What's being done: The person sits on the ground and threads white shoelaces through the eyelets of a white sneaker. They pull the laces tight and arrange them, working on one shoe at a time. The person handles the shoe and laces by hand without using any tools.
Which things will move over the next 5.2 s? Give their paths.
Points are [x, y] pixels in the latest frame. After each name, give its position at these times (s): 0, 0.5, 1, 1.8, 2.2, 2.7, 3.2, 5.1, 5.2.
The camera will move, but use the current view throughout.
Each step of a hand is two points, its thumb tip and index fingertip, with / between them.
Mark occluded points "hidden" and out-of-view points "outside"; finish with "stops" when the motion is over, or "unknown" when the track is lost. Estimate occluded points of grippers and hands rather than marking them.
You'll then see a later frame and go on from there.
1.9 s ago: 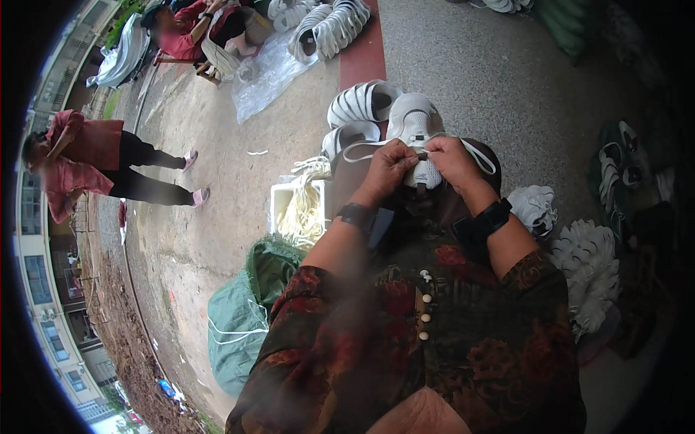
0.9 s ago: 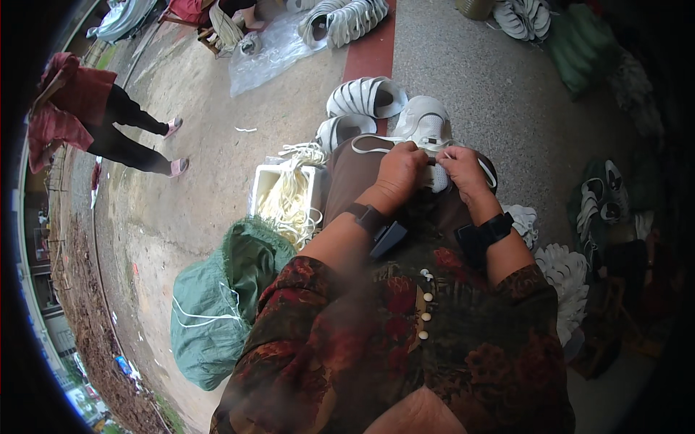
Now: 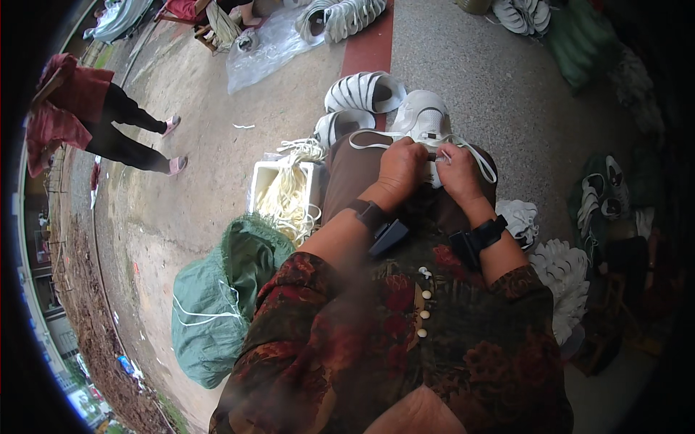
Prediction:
left hand: [424, 156]/[421, 158] [423, 154]/[422, 153] [437, 145]/[435, 144] [418, 128]/[418, 135] [418, 129]/[419, 136] [418, 131]/[418, 138] [419, 131]/[420, 137] [398, 161]/[396, 160] [398, 160]/[396, 159]
right hand: [442, 158]/[441, 155] [442, 161]/[441, 159] [456, 146]/[454, 141] [444, 152]/[440, 153] [441, 156]/[443, 158] [437, 159]/[437, 159] [442, 159]/[441, 158] [433, 146]/[434, 138] [434, 145]/[434, 137]

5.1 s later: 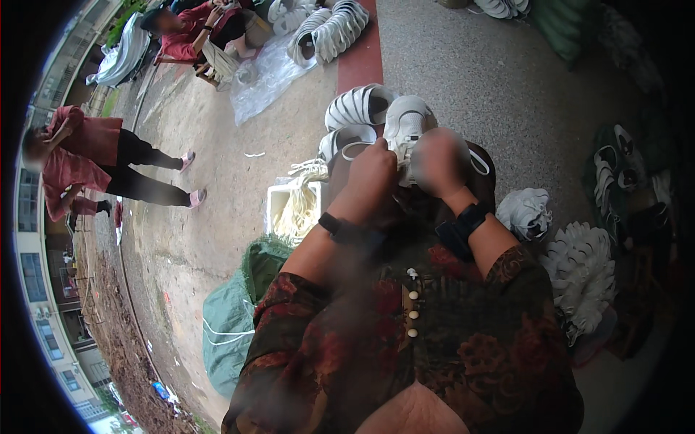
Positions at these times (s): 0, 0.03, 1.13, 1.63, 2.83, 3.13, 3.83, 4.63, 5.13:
left hand: [389, 169]/[387, 168] [389, 167]/[388, 167] [362, 154]/[351, 138] [392, 150]/[396, 150] [382, 154]/[374, 145] [352, 162]/[346, 155] [400, 160]/[397, 139] [403, 156]/[397, 155] [402, 159]/[396, 158]
right hand: [422, 148]/[422, 140] [423, 147]/[422, 140] [465, 147]/[465, 142] [437, 143]/[439, 155] [463, 151]/[463, 142] [516, 161]/[517, 151] [432, 155]/[435, 144] [433, 140]/[428, 137] [432, 151]/[431, 146]

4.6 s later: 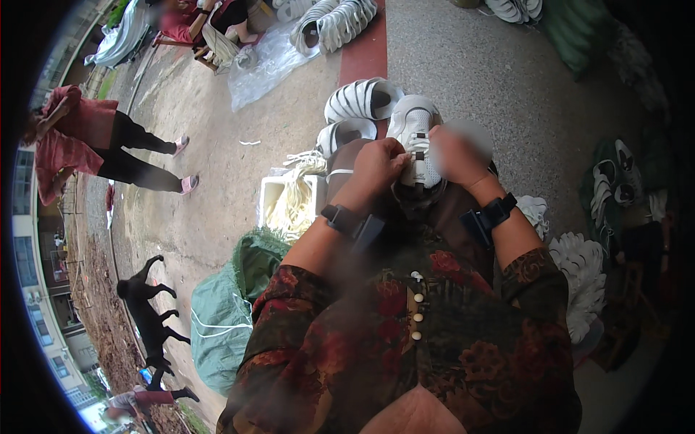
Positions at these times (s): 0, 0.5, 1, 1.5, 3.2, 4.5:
left hand: [407, 158]/[400, 156] [405, 160]/[399, 158] [400, 149]/[397, 148] [397, 171]/[396, 168] [405, 151]/[407, 144] [397, 157]/[400, 156]
right hand: [439, 144]/[435, 140] [438, 155]/[437, 150] [430, 152]/[431, 146] [441, 150]/[439, 145] [448, 177]/[453, 167] [434, 175]/[445, 160]

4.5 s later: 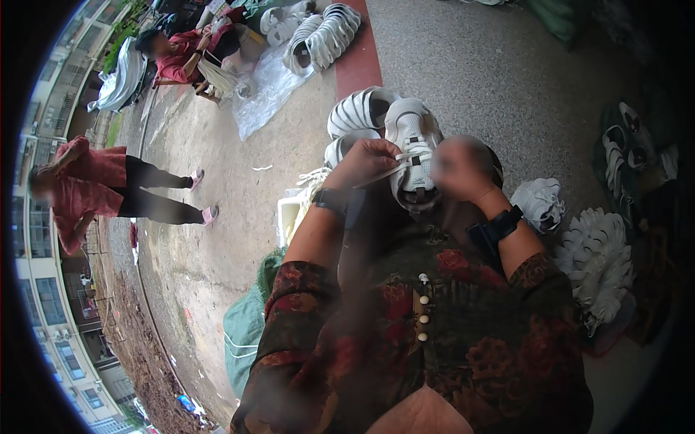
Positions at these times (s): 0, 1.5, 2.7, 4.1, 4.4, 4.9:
left hand: [397, 163]/[399, 161] [408, 176]/[398, 157] [399, 170]/[393, 164] [351, 206]/[349, 208] [393, 171]/[390, 175] [391, 172]/[387, 178]
right hand: [435, 174]/[443, 158] [459, 163]/[448, 146] [450, 150]/[451, 148] [505, 175]/[510, 178] [444, 150]/[444, 153] [438, 152]/[446, 155]

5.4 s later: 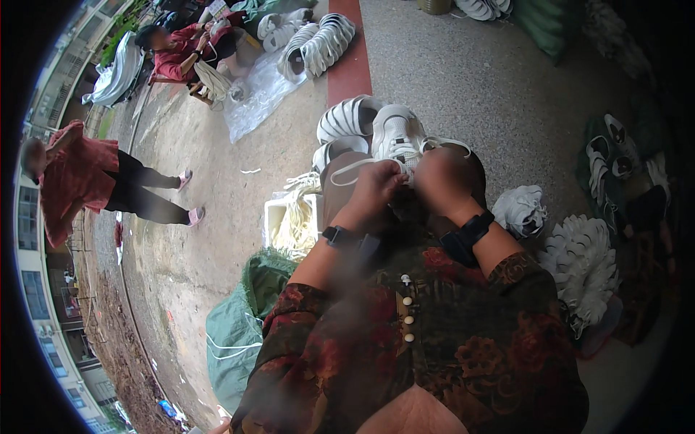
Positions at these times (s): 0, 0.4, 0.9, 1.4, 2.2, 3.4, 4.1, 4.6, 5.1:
left hand: [402, 177]/[399, 179] [412, 172]/[408, 170] [417, 169]/[415, 166] [368, 180]/[367, 184] [388, 157]/[386, 157] [395, 180]/[385, 173] [299, 191]/[300, 192] [300, 201]/[300, 201] [342, 196]/[337, 204]
right hand: [420, 166]/[427, 162] [422, 164]/[421, 162] [424, 164]/[423, 162] [408, 169]/[406, 166] [407, 175]/[400, 163] [460, 169]/[459, 171] [520, 172]/[521, 175] [514, 180]/[516, 180] [471, 172]/[473, 174]

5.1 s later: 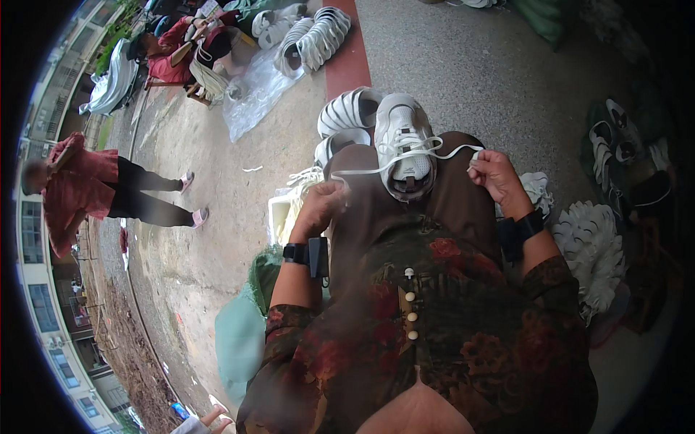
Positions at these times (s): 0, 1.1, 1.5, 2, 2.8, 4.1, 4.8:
white sneaker upper: [405, 146] [403, 145] [404, 144] [403, 142] [402, 144] [405, 142] [435, 125]
white shoelace: [409, 149] [406, 146] [409, 148] [407, 146] [403, 142] [410, 150] [440, 103]
left hand: [346, 189]/[342, 198] [382, 165]/[378, 172] [393, 171]/[391, 179] [426, 168]/[419, 171] [371, 162]/[370, 168] [392, 173]/[383, 151] [364, 157]/[357, 147]
right hand: [476, 160]/[478, 163] [430, 153]/[434, 156] [427, 156]/[434, 159] [431, 162]/[433, 163] [401, 174]/[404, 176] [414, 203]/[416, 203] [444, 159]/[444, 141]

